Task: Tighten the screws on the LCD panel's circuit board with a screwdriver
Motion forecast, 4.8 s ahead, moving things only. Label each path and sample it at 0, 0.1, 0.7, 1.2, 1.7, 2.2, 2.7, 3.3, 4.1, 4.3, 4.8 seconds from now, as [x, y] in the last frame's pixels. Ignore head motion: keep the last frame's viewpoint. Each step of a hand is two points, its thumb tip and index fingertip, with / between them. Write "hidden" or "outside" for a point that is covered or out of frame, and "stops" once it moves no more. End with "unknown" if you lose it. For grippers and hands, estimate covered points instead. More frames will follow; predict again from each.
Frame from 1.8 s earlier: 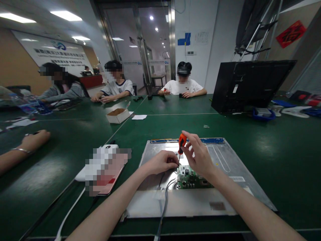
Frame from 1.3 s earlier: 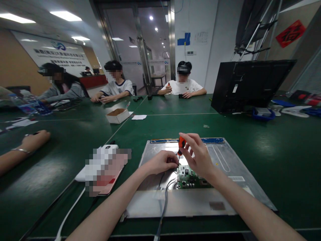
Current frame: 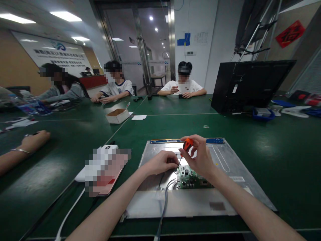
right hand: [182, 149]/[187, 139] [183, 149]/[184, 138] [182, 149]/[182, 137] [182, 150]/[186, 137] [184, 150]/[181, 137] [182, 149]/[185, 137] [183, 149]/[184, 135] [183, 149]/[182, 134] [184, 148]/[181, 134] [182, 149]/[184, 134] [184, 149]/[182, 131]

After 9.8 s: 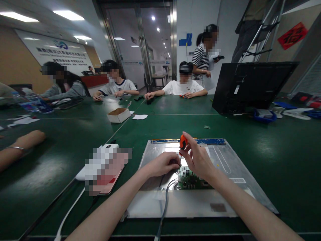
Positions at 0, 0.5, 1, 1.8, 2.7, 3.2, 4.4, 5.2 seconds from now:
orange and black screwdriver: [183, 145] [183, 144] [183, 144] [181, 145] [188, 144] [189, 143] [186, 145] [192, 144]
left hand: [178, 167]/[178, 168] [178, 167]/[178, 167] [178, 167]/[179, 168] [178, 167]/[178, 167] [178, 167]/[180, 167] [171, 151]/[172, 152] [170, 157]/[171, 159] [177, 186]/[180, 190]
right hand: [183, 150]/[183, 133] [183, 150]/[183, 133] [182, 150]/[183, 133] [184, 150]/[183, 133] [187, 149]/[190, 133] [187, 148]/[192, 132] [186, 149]/[188, 133] [190, 149]/[195, 132]

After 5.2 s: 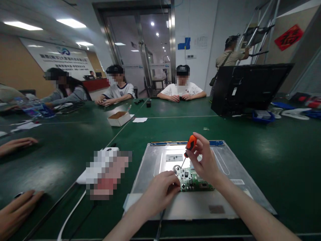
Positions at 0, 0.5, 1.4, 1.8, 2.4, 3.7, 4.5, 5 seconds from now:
orange and black screwdriver: [190, 147] [187, 149] [186, 163] [185, 164] [181, 166] [184, 168] stops
right hand: [188, 151]/[192, 134] [187, 156]/[190, 138] [186, 171]/[187, 151] [186, 172]/[186, 153] [183, 173]/[179, 155] [183, 174]/[182, 157] [183, 174]/[183, 156] [185, 174]/[184, 155]

